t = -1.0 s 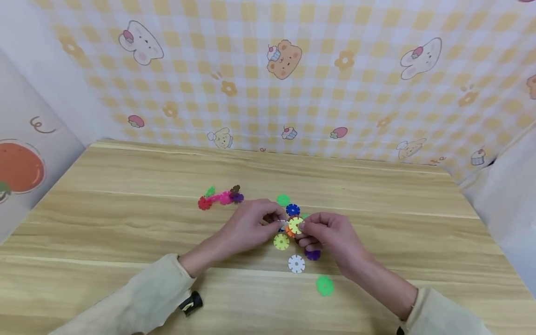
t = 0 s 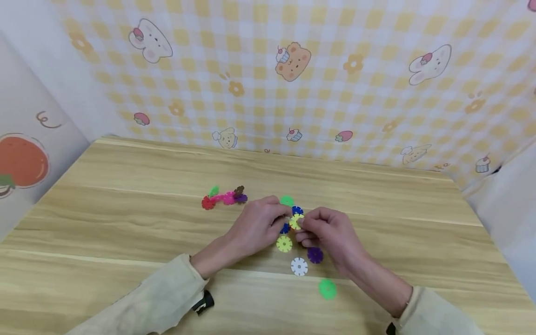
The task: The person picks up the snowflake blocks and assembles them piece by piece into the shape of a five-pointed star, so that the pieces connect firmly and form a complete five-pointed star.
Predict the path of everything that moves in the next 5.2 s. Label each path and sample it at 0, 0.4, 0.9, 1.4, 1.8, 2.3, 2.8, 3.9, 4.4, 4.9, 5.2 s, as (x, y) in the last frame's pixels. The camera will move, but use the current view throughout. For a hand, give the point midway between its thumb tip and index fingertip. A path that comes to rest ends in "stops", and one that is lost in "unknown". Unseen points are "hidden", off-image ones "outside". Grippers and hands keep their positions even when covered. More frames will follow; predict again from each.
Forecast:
white and orange snowflake block pair: (290, 229) (285, 229) (250, 228) (217, 219) (215, 216) stops
yellow snowflake block: (296, 221) (292, 228) (255, 222) (223, 212) (220, 207) stops
purple snowflake block: (315, 254) (315, 254) (315, 254) (315, 254) (315, 254) (321, 251) (326, 247) (326, 240) (326, 241) (325, 238) (320, 230)
left hand: (288, 220) (281, 226) (244, 226) (208, 217) (205, 212) (205, 215) (203, 215) (289, 254) (278, 229) stops
right hand: (299, 224) (294, 229) (315, 228) (327, 237) (315, 253) (316, 256) (326, 247) (328, 239) (328, 240) (327, 236) (323, 228)

